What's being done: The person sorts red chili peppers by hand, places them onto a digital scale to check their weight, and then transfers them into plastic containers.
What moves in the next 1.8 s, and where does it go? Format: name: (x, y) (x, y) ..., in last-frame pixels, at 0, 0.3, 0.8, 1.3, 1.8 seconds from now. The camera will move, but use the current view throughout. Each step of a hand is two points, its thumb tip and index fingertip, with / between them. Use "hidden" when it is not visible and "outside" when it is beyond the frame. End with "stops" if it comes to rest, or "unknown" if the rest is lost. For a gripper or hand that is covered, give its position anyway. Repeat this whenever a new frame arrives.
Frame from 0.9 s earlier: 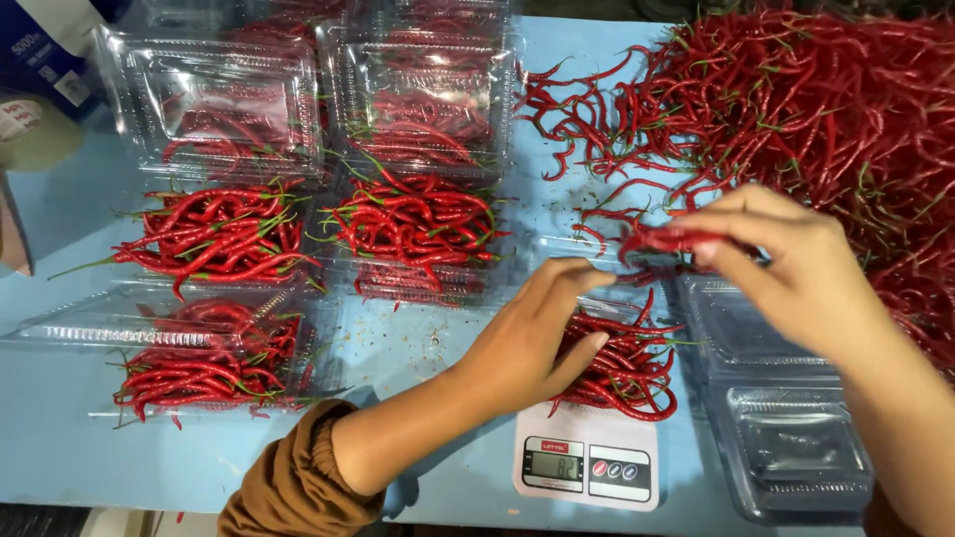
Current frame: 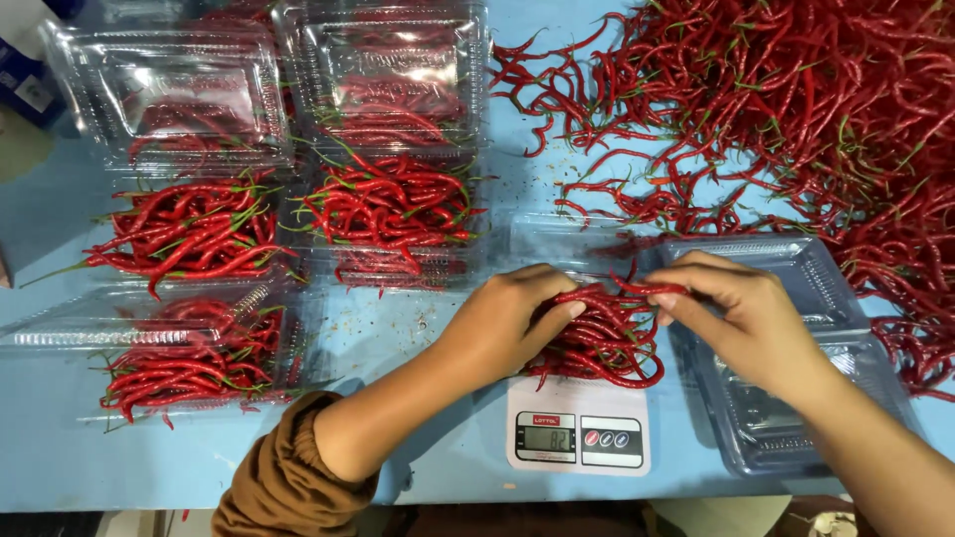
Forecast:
small bunch of red chilies: (657, 289) (659, 290) (652, 300) (668, 280) (667, 270)
curved red chili pepper: (575, 295) (578, 285) (577, 276) (581, 267) hidden
left hand: (580, 307)/(568, 310) (579, 295)/(570, 304) (577, 288)/(584, 275) (561, 277)/(585, 258) (569, 321)/(583, 313)
right hand: (663, 300)/(643, 283) (661, 296)/(644, 285) (642, 311)/(636, 304) (659, 294)/(650, 281) (657, 288)/(649, 277)

